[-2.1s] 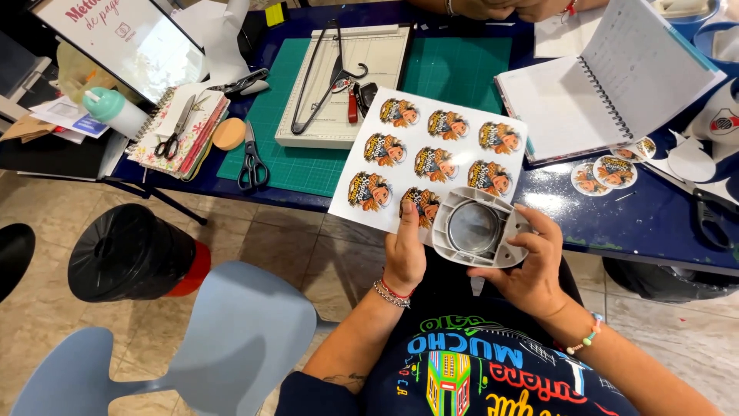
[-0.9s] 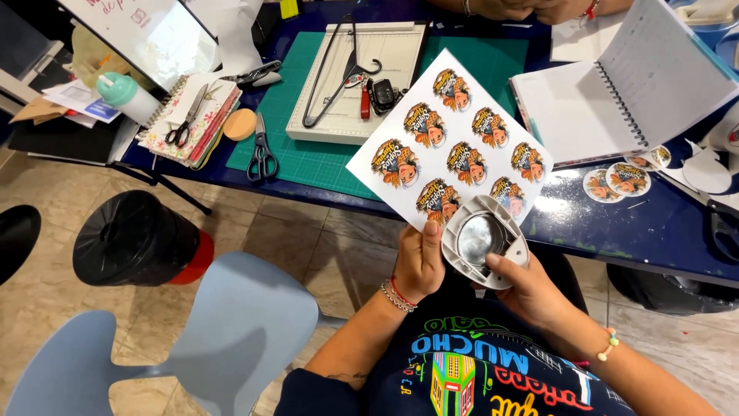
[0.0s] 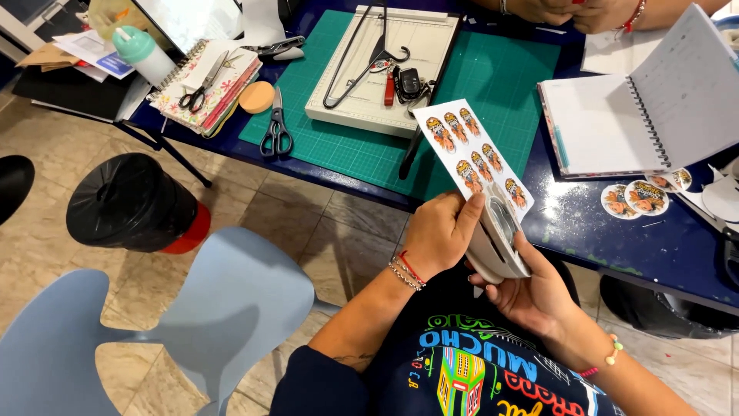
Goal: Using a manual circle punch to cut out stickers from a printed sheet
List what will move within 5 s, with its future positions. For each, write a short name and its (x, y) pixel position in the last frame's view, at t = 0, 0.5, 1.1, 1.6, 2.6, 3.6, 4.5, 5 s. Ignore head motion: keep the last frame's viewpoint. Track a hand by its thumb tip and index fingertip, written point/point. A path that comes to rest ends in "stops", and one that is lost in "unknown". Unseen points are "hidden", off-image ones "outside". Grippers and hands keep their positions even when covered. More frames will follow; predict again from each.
printed sticker sheet: (473, 159) (518, 135) (498, 137) (555, 143) (545, 170) (578, 185) (555, 191) (554, 216)
grey-white circle punch: (499, 239) (505, 232) (509, 229) (509, 235) (499, 253) (504, 264) (486, 267) (481, 282)
left hand: (484, 195)/(467, 218) (459, 199)/(465, 223) (501, 239)/(493, 199) (471, 263)/(476, 197) (483, 262)/(475, 223) (482, 275)/(478, 223) (468, 276)/(476, 232) (476, 280)/(474, 245)
right hand: (522, 233)/(481, 255) (509, 248)/(505, 236) (523, 231)/(530, 230) (521, 236)/(512, 241) (500, 254)/(495, 254) (507, 265)/(494, 274) (494, 273)/(480, 271) (490, 276)/(473, 279)

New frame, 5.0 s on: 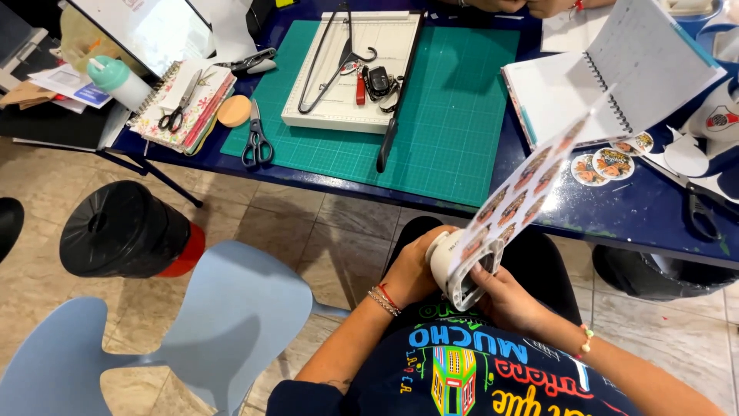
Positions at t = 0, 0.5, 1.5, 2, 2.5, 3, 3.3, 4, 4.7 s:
printed sticker sheet: (525, 194) (496, 184) (462, 181) (451, 188) (451, 179) (426, 188) (406, 203) (403, 173) (408, 139)
grey-white circle punch: (464, 266) (460, 266) (463, 256) (474, 252) (474, 242) (475, 235) (480, 218) (492, 189) (482, 140)
left hand: (459, 265)/(453, 231) (455, 270)/(454, 222) (443, 260)/(415, 266) (456, 259)/(430, 259) (456, 254)/(434, 256) (449, 257)/(422, 258) (455, 253)/(429, 248) (460, 220)/(434, 223) (450, 159)/(421, 184)
right hand: (472, 259)/(457, 264) (464, 261)/(450, 269) (462, 249)/(473, 238) (456, 249)/(475, 238) (455, 239)/(483, 228) (468, 238)/(498, 212) (476, 241)/(502, 204) (465, 212)/(509, 180) (477, 162)/(509, 127)

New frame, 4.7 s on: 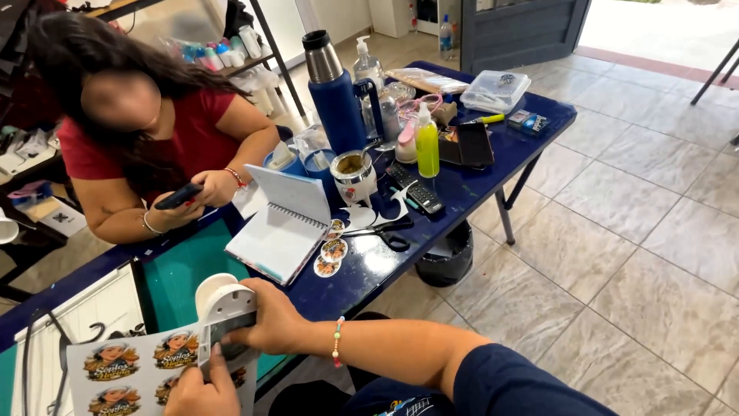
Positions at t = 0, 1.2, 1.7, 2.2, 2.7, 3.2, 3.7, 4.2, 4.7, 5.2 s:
printed sticker sheet: (156, 379) (266, 390) (283, 373) outside outside outside outside (254, 402) (278, 413) (269, 406)
grey-white circle punch: (225, 318) (273, 317) (287, 299) (303, 281) (309, 302) (309, 318) (309, 324) (301, 331) (336, 359) (333, 349)
left hand: (219, 349)/(213, 392) (236, 389)/(198, 393) outside outside outside outside outside outside/(183, 397) outside outside
right hand: (226, 342)/(233, 296) (255, 332)/(267, 300) (279, 311)/(280, 287) (312, 252)/(307, 268) (316, 275)/(310, 275) (315, 290)/(311, 285) (312, 294)/(307, 288) (298, 298)/(308, 297) (337, 327)/(337, 323) (335, 318)/(332, 313)

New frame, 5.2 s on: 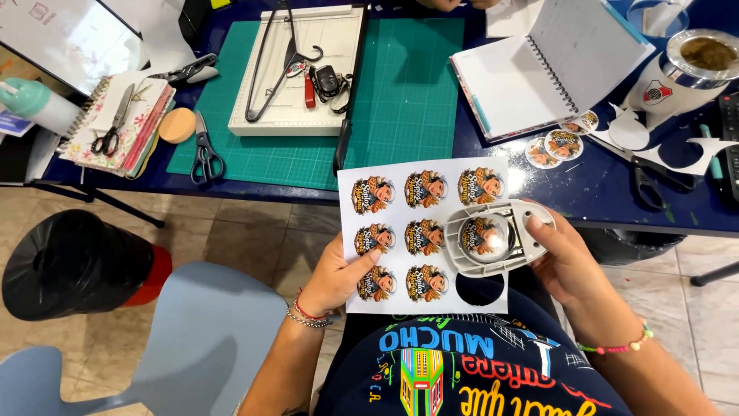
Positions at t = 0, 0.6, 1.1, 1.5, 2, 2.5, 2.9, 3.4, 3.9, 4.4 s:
right hand: (528, 217)/(521, 208) (525, 217)/(514, 212) (525, 215)/(514, 214) (523, 217)/(514, 217) (522, 216)/(513, 218) (521, 217)/(512, 218) (518, 217)/(510, 216) (516, 216)/(508, 216) stops

